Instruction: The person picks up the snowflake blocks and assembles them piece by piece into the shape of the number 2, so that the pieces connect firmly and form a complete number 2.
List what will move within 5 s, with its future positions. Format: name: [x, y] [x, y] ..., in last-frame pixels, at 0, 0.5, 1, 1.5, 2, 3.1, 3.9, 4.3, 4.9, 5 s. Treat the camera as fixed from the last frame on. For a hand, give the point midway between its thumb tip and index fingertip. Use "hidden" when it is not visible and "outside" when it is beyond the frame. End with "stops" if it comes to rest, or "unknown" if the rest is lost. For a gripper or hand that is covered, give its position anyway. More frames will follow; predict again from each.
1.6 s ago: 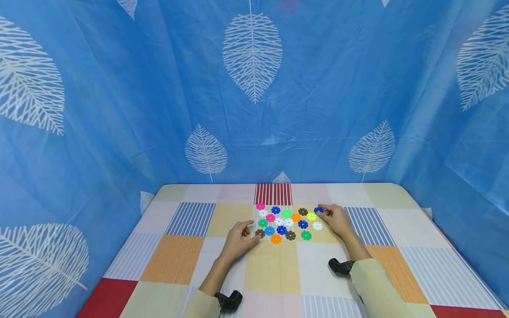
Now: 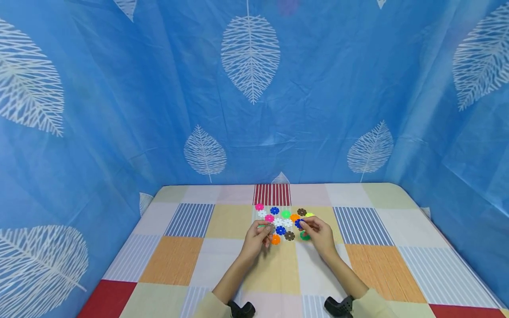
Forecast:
brown snowflake block: [270, 228] [273, 231] [273, 233] [273, 237] [257, 231] [260, 233] hidden hidden hidden [262, 250]
dark blue snowflake block: [300, 223] [280, 230] [280, 236] [278, 239] [264, 232] [266, 236] [269, 238] [267, 242] hidden hidden
left hand: [272, 226] [276, 232] [276, 236] [277, 238] [262, 231] [264, 233] [266, 235] [271, 235] stops
right hand: [304, 223] [286, 234] [285, 239] [283, 241] [277, 237] [280, 235] [278, 235] [278, 236] [286, 233] [292, 232]

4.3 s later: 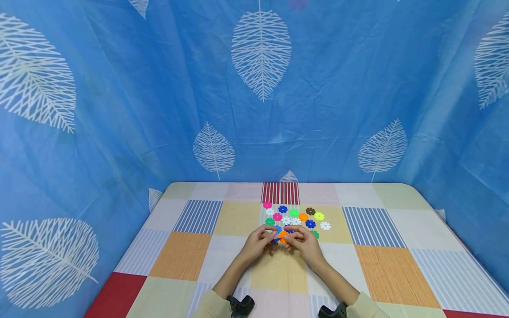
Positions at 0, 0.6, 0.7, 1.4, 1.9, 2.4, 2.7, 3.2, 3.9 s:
green snowflake block: [316, 235] [314, 234] [313, 234] [311, 233] [307, 232] [287, 235] stops
right hand: [286, 235] [295, 232] [301, 232] [314, 235] [308, 233] [289, 239] [289, 241] [289, 244] [296, 233]

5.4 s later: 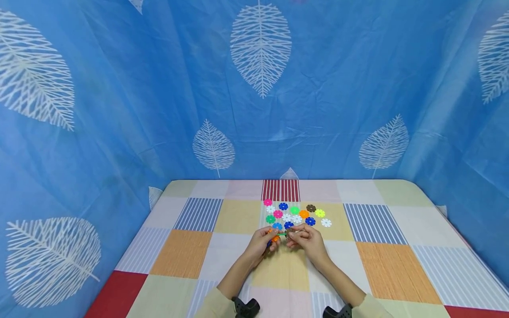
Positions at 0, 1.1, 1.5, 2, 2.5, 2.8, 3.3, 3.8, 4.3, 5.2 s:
brown snowflake block: hidden hidden [267, 258] [266, 259] [266, 260] [265, 260] [263, 262] [263, 264] [260, 258] [256, 260]
dark blue snowflake block: [270, 244] [269, 244] [270, 250] [266, 250] [266, 252] [266, 252] [265, 253] [264, 255] [258, 250] [256, 251]
orange snowflake block: [275, 238] [274, 238] [272, 241] [266, 241] [267, 243] [268, 243] [268, 244] [267, 247] [256, 240] [258, 242]
green snowflake block: [282, 234] [282, 233] [281, 235] [270, 232] [271, 234] [272, 235] [273, 236] [272, 238] [260, 231] [261, 233]
brown snowflake block: [289, 232] [288, 231] [284, 230] [276, 226] [277, 227] [278, 228] [278, 230] [271, 228] [265, 226] [266, 229]
dark blue snowflake block: [289, 225] [289, 225] [289, 225] [288, 226] [289, 234] [289, 229] [285, 232] [281, 233] [278, 231] [272, 226]
left hand: [282, 234] [282, 232] [283, 229] [276, 226] [278, 227] [279, 225] [281, 228] [281, 228] [268, 220] [271, 225]
right hand: [292, 234] [290, 232] [290, 228] [290, 233] [290, 235] [292, 230] [289, 234] [286, 234] [281, 225] [285, 224]

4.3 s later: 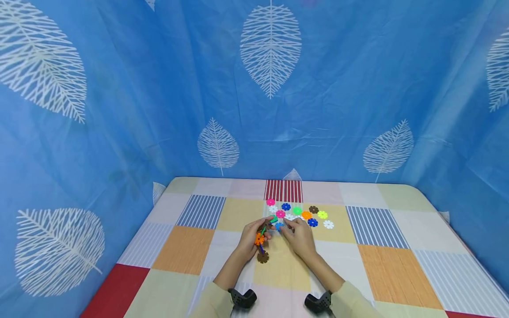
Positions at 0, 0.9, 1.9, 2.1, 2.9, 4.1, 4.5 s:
brown snowflake block: [262, 257] [259, 259] [259, 261] [260, 260] [259, 265] [261, 268] [261, 268]
dark blue snowflake block: [261, 249] [259, 250] [260, 253] [260, 252] [256, 257] stops
orange snowflake block: [259, 239] [261, 241] [262, 243] [262, 243] [251, 248] [253, 251] [252, 253]
green snowflake block: [263, 231] [264, 233] [266, 234] [266, 234] [253, 238] [255, 241] [255, 242]
brown snowflake block: [268, 225] [269, 228] [270, 231] [271, 230] [256, 234] [260, 237] [261, 238]
dark blue snowflake block: [281, 231] [276, 226] [276, 227] [275, 225] [260, 227] stops
light blue snowflake block: [279, 226] [284, 227] [282, 228] [283, 227] [267, 222] [268, 225] [269, 227]

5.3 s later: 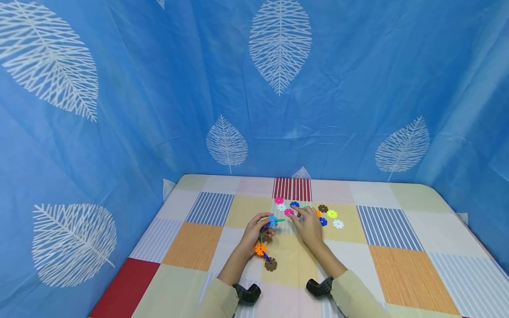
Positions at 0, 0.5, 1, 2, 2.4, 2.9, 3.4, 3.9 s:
orange snowflake block: [260, 249] [260, 252] [260, 252] [261, 253] [261, 253] [260, 256] stops
green snowflake block: [261, 238] [260, 241] [261, 241] [261, 244] [263, 243] [260, 245] [259, 250] [259, 249]
light blue snowflake block: [272, 221] [271, 223] [271, 224] [273, 227] [273, 226] [271, 227] [269, 232] [270, 232]
pink snowflake block: [289, 212] [289, 214] [290, 220] [288, 224] [287, 223] [285, 224] stops
right hand: [292, 212] [291, 214] [293, 218] [289, 223] [292, 218] [297, 223] stops

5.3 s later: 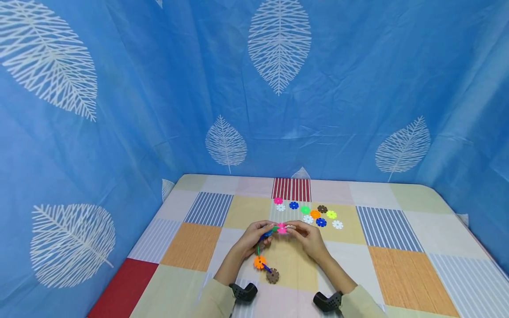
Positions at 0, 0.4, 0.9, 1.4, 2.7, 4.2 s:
brown snowflake block: [273, 276] [273, 277] [272, 276] [278, 271] [282, 274] [288, 271]
dark blue snowflake block: [267, 269] [267, 270] [267, 269] [271, 265] [275, 269] [280, 268]
orange snowflake block: [260, 263] [260, 262] [259, 262] [263, 260] [267, 263] [271, 267]
right hand: [290, 229] [290, 231] [291, 232] [293, 225] [293, 232] [323, 225]

